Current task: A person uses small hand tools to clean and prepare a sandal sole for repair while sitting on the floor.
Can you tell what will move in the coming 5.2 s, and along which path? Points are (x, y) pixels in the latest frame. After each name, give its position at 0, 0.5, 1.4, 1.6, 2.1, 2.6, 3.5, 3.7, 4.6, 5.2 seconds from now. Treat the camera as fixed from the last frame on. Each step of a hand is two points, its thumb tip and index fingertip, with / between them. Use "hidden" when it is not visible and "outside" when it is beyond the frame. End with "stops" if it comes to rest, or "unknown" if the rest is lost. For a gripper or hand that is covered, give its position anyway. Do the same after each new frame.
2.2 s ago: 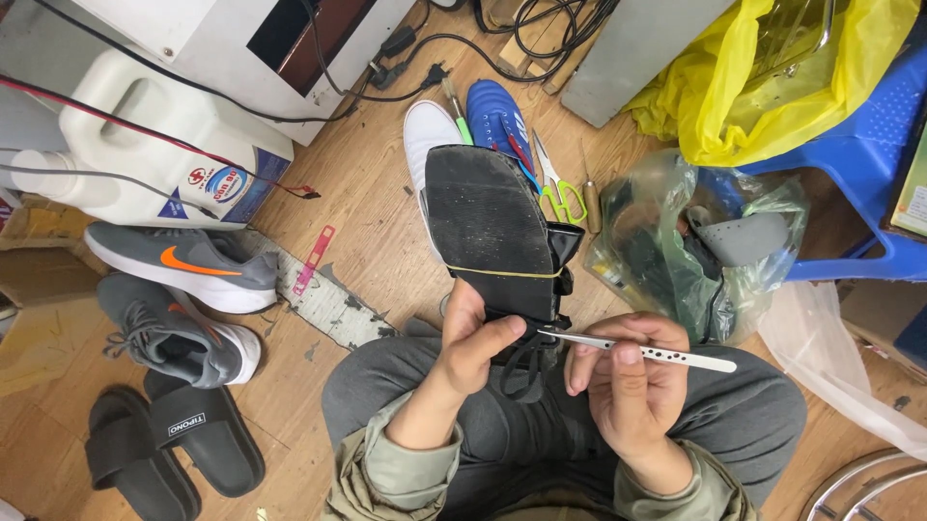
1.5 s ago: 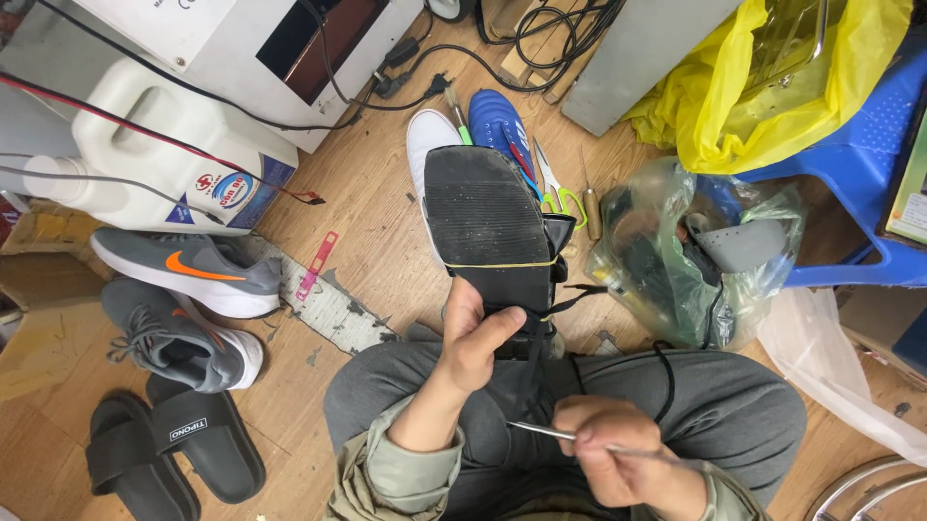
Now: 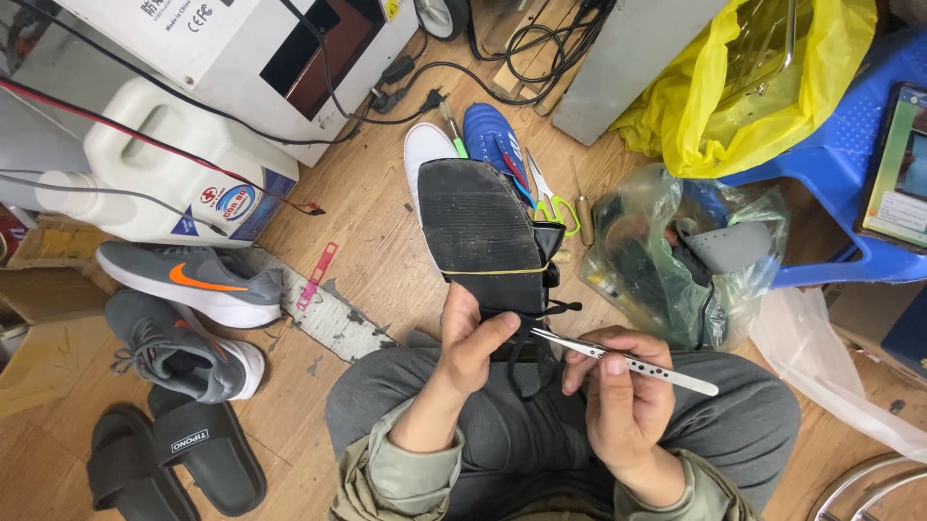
black sandal with strap and rubber bands: (492, 278) (496, 279) (500, 273) (497, 271) (504, 270) (503, 269) (510, 278) (508, 276) (509, 272) (517, 278)
metal tweezers: (624, 362) (622, 364) (715, 461) (655, 377) (625, 337) (630, 347) (609, 386) (602, 314) (637, 344) (599, 391)
left hand: (507, 324)/(503, 258) (510, 325)/(508, 260) (511, 318)/(511, 245) (518, 318)/(512, 255) (517, 312)/(513, 256) (510, 303)/(511, 250) (516, 320)/(519, 256) (514, 319)/(514, 250) (512, 315)/(517, 242) (519, 326)/(527, 260)
right hand: (611, 361)/(610, 340) (601, 365)/(615, 351) (704, 467)/(708, 449) (638, 376)/(632, 362) (618, 338)/(604, 320) (621, 347)/(611, 328) (593, 372)/(594, 366) (611, 309)/(599, 295) (635, 341)/(627, 318) (586, 382)/(597, 389)

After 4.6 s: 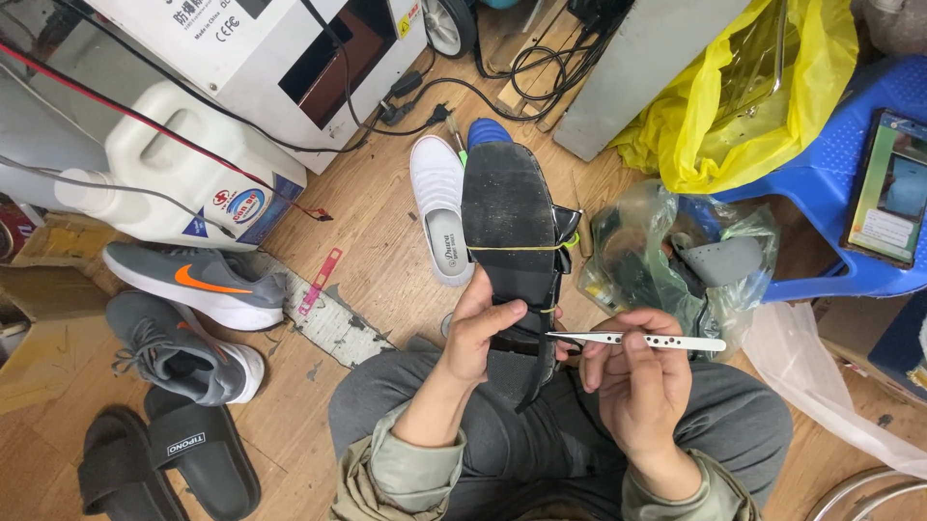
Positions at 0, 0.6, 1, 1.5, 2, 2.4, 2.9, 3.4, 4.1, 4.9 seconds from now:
metal tweezers: (636, 340) (601, 383) (606, 437) (633, 344) (637, 350) (618, 330) (629, 334) (653, 347) (652, 338) (630, 323)
left hand: (519, 312)/(524, 244) (525, 322)/(533, 261) (527, 322)/(536, 264) (524, 318)/(530, 255) (523, 318)/(530, 255) (526, 321)/(530, 255) (523, 317)/(530, 257) (526, 320)/(531, 254) (525, 320)/(529, 247) (532, 316)/(532, 254)
right hand: (635, 337)/(627, 315) (588, 376)/(599, 382) (586, 411)/(594, 413) (628, 346)/(620, 329) (607, 354)/(613, 347) (610, 337)/(608, 328) (630, 334)/(621, 320) (642, 344)/(638, 328) (648, 338)/(643, 320) (628, 319)/(629, 300)

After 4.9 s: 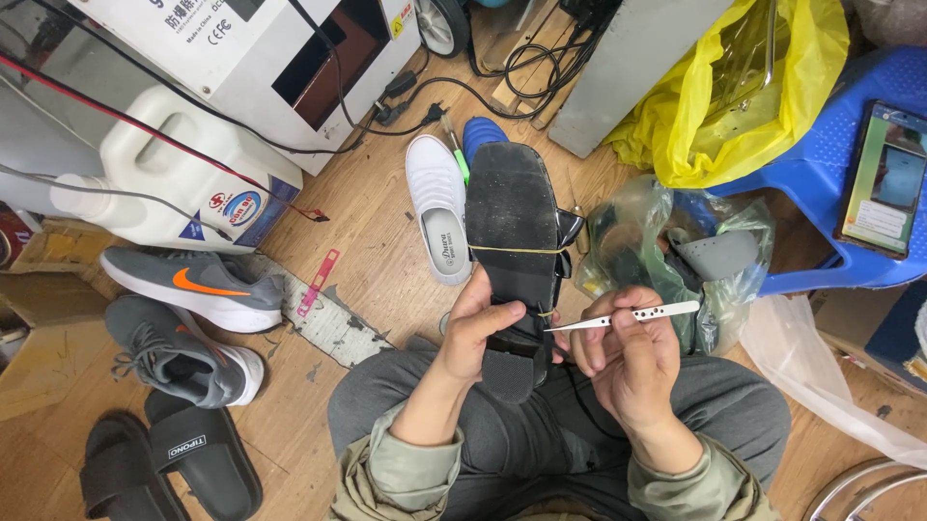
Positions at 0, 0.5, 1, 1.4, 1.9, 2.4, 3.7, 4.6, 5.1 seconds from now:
black sandal with strap and rubber bands: (516, 272) (519, 273) (512, 270) (504, 268) (504, 264) (513, 262) (502, 265) stops
metal tweezers: (623, 318) (600, 382) (720, 369) (585, 319) (587, 312) (598, 310) (587, 321) (604, 332) (611, 315)
left hand: (526, 314)/(525, 253) (519, 319)/(528, 258) (518, 313)/(525, 252) (515, 310)/(511, 246) (507, 322)/(506, 235) (529, 302)/(512, 240) (529, 303)/(512, 260) (523, 313)/(508, 257) (526, 304)/(509, 257)
right hand: (621, 315)/(621, 296) (588, 380)/(598, 376) (707, 360)/(682, 353) (570, 329)/(569, 326) (554, 321)/(562, 324) (588, 316)/(585, 359) (565, 332)/(562, 335) (574, 341)/(567, 350) (587, 329)/(580, 340)

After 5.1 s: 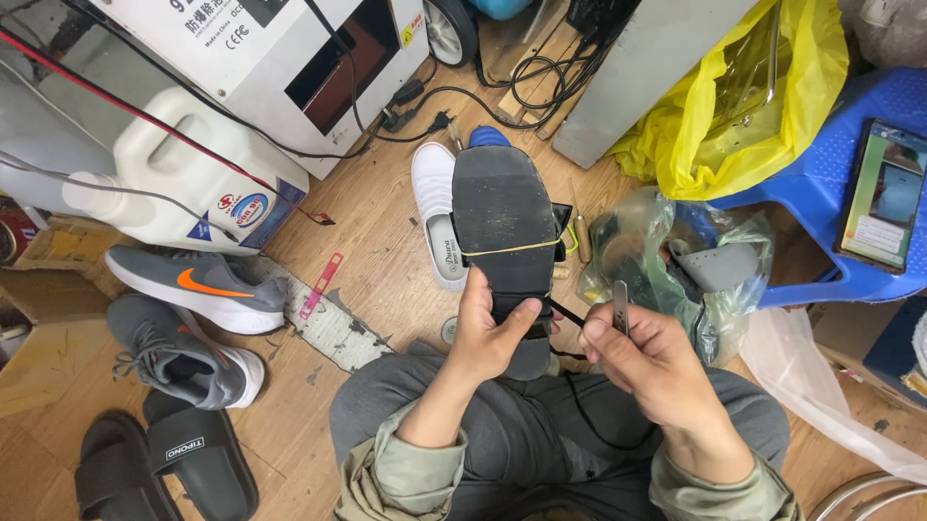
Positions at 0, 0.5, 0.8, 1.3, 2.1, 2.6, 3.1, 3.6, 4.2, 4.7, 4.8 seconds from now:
black sandal with strap and rubber bands: (513, 263) (519, 277) (522, 279) (524, 279) (521, 286) (524, 285) (533, 292) (534, 293) (541, 297) stops
metal tweezers: (620, 318) (645, 310) (641, 305) (642, 284) (645, 355) (641, 341) (631, 324) (649, 323) (627, 302) (633, 305) (668, 313)
left hand: (536, 306)/(520, 260) (554, 310)/(540, 275) (556, 319)/(535, 271) (554, 309)/(544, 281) (536, 315)/(537, 291) (539, 315)/(540, 289) (554, 328)/(549, 300) (558, 328)/(552, 302) (564, 336)/(558, 304) (565, 332)/(558, 300) (561, 328)/(556, 298)
right hand: (596, 332)/(589, 343) (625, 294)/(604, 304) (619, 285)/(598, 285) (621, 259)/(601, 258) (659, 368)/(616, 343) (647, 345)/(609, 332) (648, 321)/(602, 328) (663, 325)/(616, 327) (643, 289)/(605, 313) (668, 285)/(615, 309) (705, 297)/(644, 316)

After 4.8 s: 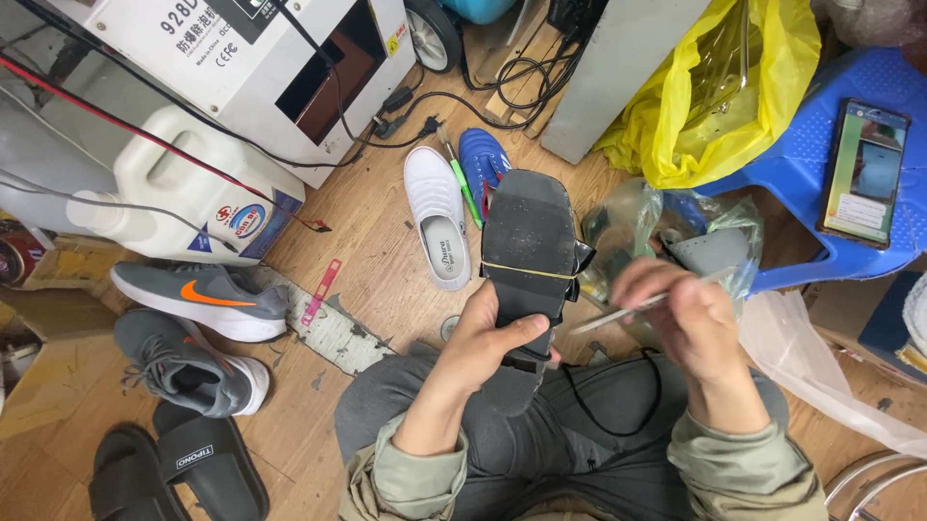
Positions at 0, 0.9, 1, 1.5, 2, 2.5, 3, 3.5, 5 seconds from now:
metal tweezers: (649, 302) (610, 371) (610, 378) (617, 379) (618, 350) (623, 357) (609, 337) (609, 338) (592, 310)
left hand: (546, 323)/(540, 294) (535, 324)/(550, 318) (536, 324)/(551, 316) (545, 328)/(550, 295) (548, 314)/(549, 279) (544, 316)/(551, 302) (547, 308)/(546, 276) (534, 303)/(539, 272) (535, 293)/(529, 274)
right hand: (682, 284)/(626, 307) (569, 356)/(573, 330) (566, 352)/(573, 329) (572, 342)/(570, 336) (580, 321)/(579, 330) (582, 320)/(582, 327) (565, 322)/(564, 307) (564, 315)/(558, 310) (552, 309)/(565, 326)

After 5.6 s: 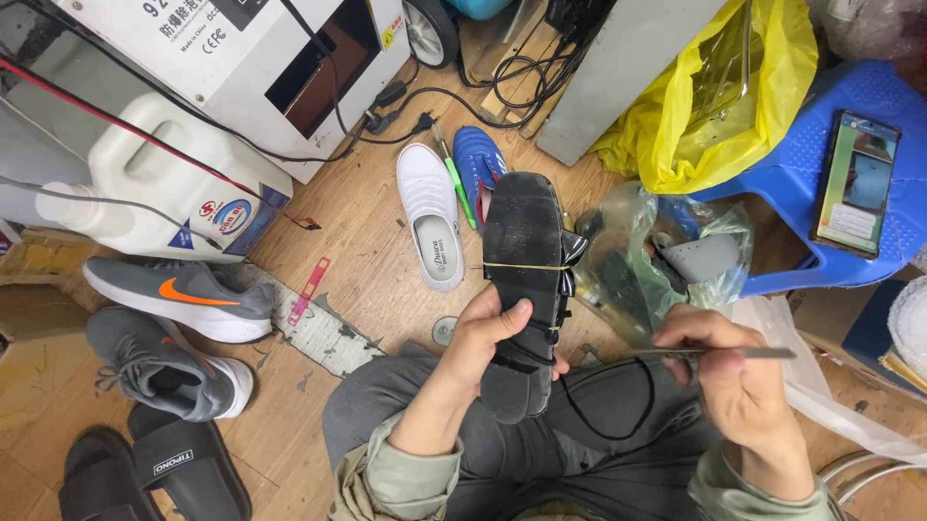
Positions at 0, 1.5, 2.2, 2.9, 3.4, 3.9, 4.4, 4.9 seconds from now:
metal tweezers: (707, 353) (638, 377) (644, 395) (635, 396) (637, 393) (604, 364) (599, 385) (593, 408)
left hand: (527, 309)/(543, 293) (521, 308)/(540, 311) (517, 306)/(537, 303) (520, 309)/(537, 311) (522, 312)/(534, 284) (523, 317)/(543, 294) (538, 342)/(540, 301) (536, 344)/(545, 298)
right hand: (712, 351)/(655, 340) (632, 385)/(613, 371) (639, 411)/(624, 391) (625, 408)/(608, 388) (640, 393)/(620, 386) (580, 358)/(574, 338) (593, 307)/(583, 313) (564, 357)/(560, 351)

